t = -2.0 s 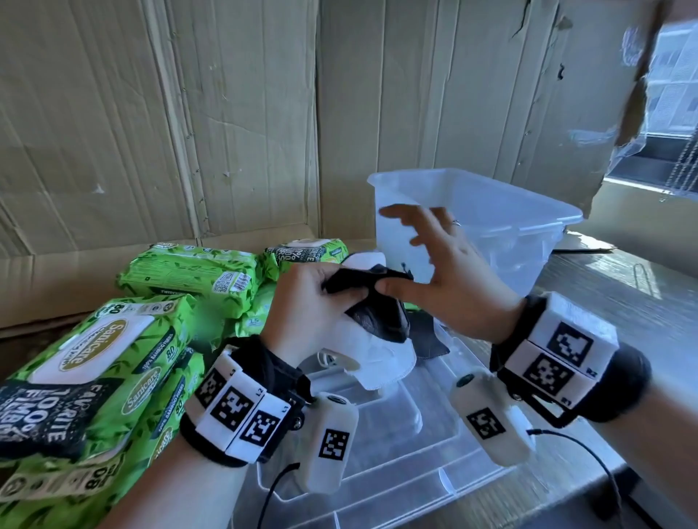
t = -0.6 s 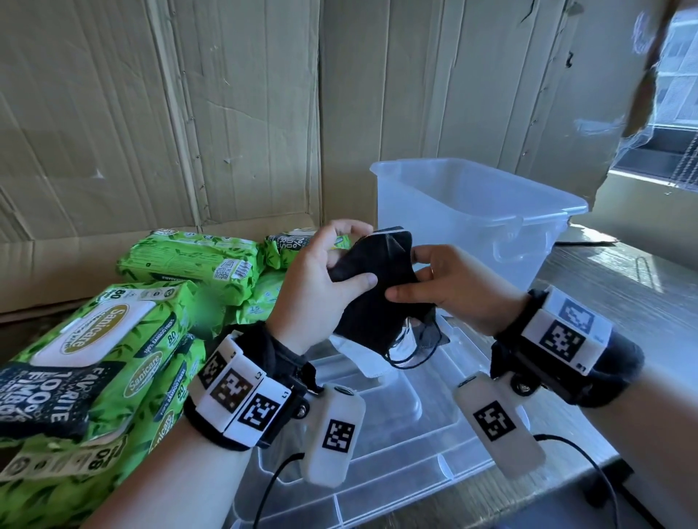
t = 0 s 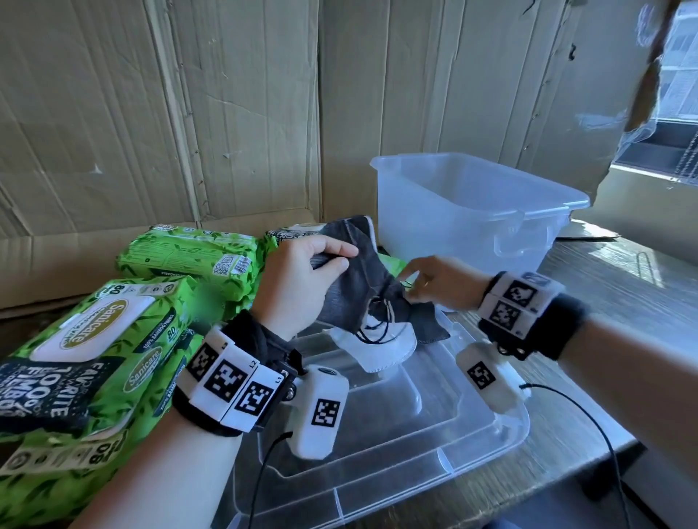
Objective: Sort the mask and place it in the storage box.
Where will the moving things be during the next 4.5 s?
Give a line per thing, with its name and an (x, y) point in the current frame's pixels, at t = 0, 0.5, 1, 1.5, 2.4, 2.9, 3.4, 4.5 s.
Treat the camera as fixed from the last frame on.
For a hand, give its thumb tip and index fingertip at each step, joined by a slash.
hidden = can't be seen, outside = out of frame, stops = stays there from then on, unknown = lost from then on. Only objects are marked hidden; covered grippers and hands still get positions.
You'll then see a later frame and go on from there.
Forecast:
stack of dark cloth masks: (349, 273) (340, 273) (312, 266) (331, 301) (343, 325) (345, 316) (346, 295) hidden
white cloth mask: (376, 346) (377, 345) (391, 230) (364, 250) (373, 297) (371, 285) (403, 285) (344, 272)
black cloth mask: (423, 321) (430, 289) (437, 257) (376, 339) (405, 297) (418, 297) (442, 298) (395, 281)
left hand: (346, 258)/(359, 252) (339, 259)/(347, 245) (320, 234)/(319, 233) (357, 258)/(358, 254) (367, 295)/(360, 260) (369, 274)/(372, 254) (365, 260)/(371, 276) (373, 237)/(367, 282)
right hand: (400, 295)/(397, 280) (390, 342)/(407, 314) (424, 245)/(436, 244) (372, 317)/(371, 314) (402, 292)/(349, 265) (395, 297)/(392, 276) (416, 298)/(412, 296) (402, 279)/(384, 253)

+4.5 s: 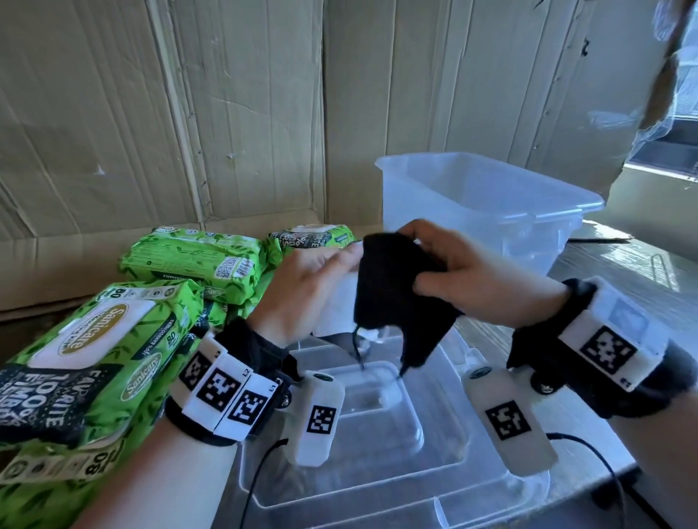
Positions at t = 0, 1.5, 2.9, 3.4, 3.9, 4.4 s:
stack of dark cloth masks: hidden (351, 349) (364, 304) (370, 330) (389, 343) (403, 342)
white cloth mask: (338, 303) (389, 273) hidden (378, 308) (398, 324) (410, 323)
black cloth mask: (399, 292) (394, 329) (453, 255) hidden hidden hidden
left hand: (376, 243)/(371, 289) (396, 311)/(401, 292) (368, 245)/(381, 274) (379, 276)/(374, 302) (416, 289)/(409, 291) (426, 297)/(426, 292)
right hand: (407, 285)/(388, 259) (402, 298)/(409, 262) (473, 234)/(489, 240) (409, 277)/(410, 247) (426, 280)/(423, 252) (433, 279)/(441, 268)

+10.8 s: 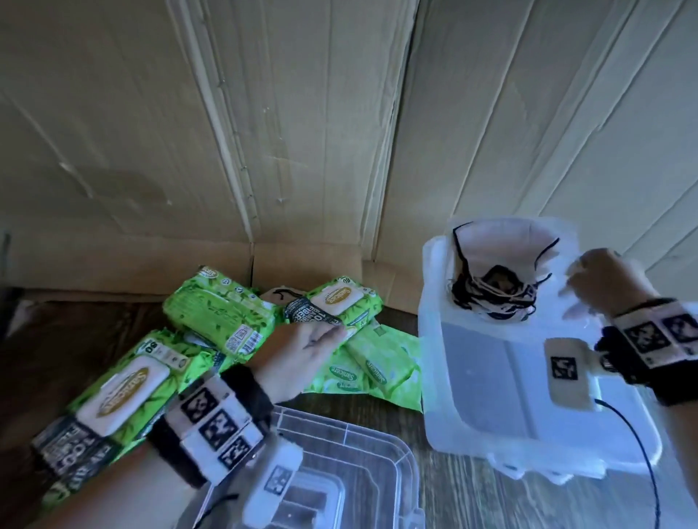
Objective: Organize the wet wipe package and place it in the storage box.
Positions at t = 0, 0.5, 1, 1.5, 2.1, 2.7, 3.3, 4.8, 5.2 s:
stack of dark cloth masks: (497, 281) (307, 273) (239, 263) (236, 268) (343, 256) (389, 277) (386, 269) (136, 261) (153, 254)
white cloth mask: (504, 247) (312, 233) (235, 231) (232, 238) (342, 224) (383, 245) (382, 236) (123, 232) (140, 224)
small clear plastic tub: (507, 273) (322, 262) (250, 255) (247, 260) (356, 250) (401, 269) (398, 263) (147, 256) (163, 248)
green wet wipe pack: (333, 305) (333, 305) (329, 305) (326, 305) (510, 237) (487, 304) (473, 300) stops
green wet wipe pack: (221, 313) (221, 313) (221, 313) (221, 313) (221, 313) (221, 313) (221, 313) (196, 318) (221, 314)
left hand: (338, 331)/(341, 341) (282, 255)/(293, 268) (213, 254)/(218, 256) (209, 255)/(218, 264) (318, 250)/(326, 261) (367, 263)/(368, 272) (359, 259)/(366, 268) (92, 256)/(111, 269) (111, 250)/(131, 261)
right hand: (577, 281)/(578, 284) (389, 253)/(381, 262) unknown

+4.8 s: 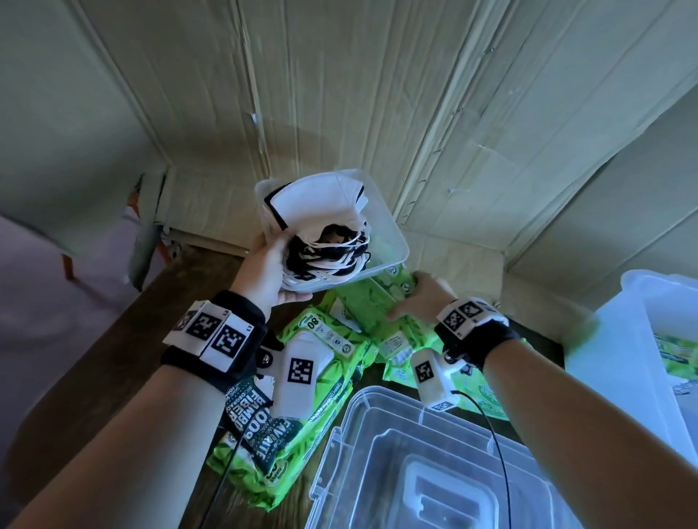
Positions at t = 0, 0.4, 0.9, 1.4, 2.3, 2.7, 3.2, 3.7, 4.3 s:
stack of dark cloth masks: (322, 235) (344, 231) (336, 241) (359, 233) (349, 240) (421, 236) (602, 299) (621, 308) (628, 315)
white cloth mask: (316, 202) (340, 197) (331, 208) (353, 199) (341, 209) (414, 201) (607, 259) (630, 271) (635, 278)
small clear plastic tub: (333, 231) (356, 227) (347, 235) (370, 227) (359, 235) (428, 231) (609, 291) (627, 299) (635, 306)
green wet wipe pack: (384, 311) (414, 314) (403, 316) (427, 322) (411, 348) (521, 354) outside outside (684, 377)
left hand: (291, 224)/(291, 236) (313, 221)/(314, 232) (307, 233)/(305, 243) (330, 223)/(328, 232) (320, 235)/(318, 246) (381, 229)/(374, 234) (530, 273)/(504, 269) (552, 280)/(520, 274) (554, 288)/(527, 280)
right hand: (382, 318)/(403, 283) (428, 339)/(429, 323) (399, 356)/(392, 282) (460, 323)/(479, 300) (437, 361)/(395, 312) (537, 362)/(494, 313) outside (619, 381)/(635, 331) (642, 349)/(652, 321)

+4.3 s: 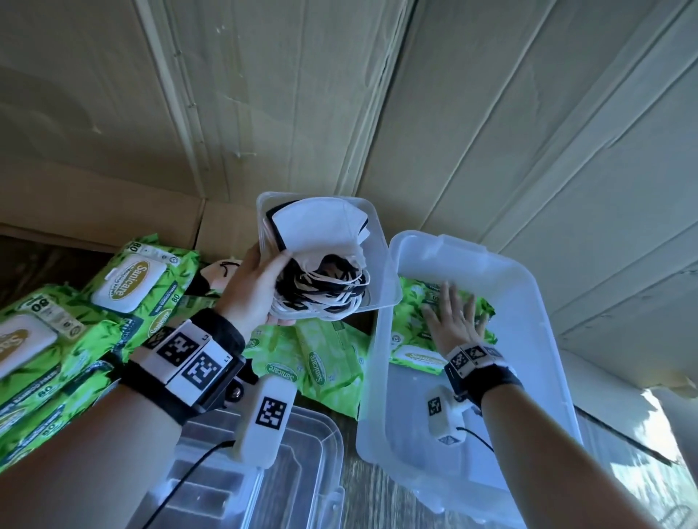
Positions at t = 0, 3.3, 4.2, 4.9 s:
stack of dark cloth masks: (320, 265) (461, 301) stops
white cloth mask: (318, 227) (426, 311) hidden hidden
small clear plastic tub: (328, 256) (458, 308) stops
green wet wipe pack: (31, 347) outside (102, 297) (161, 345)
left hand: (288, 246)/(283, 242) outside (14, 260)/(55, 294) (56, 411)/(5, 402)
right hand: (421, 306)/(437, 280) (143, 320)/(186, 257) (51, 304)/(80, 277) (94, 348)/(165, 320)

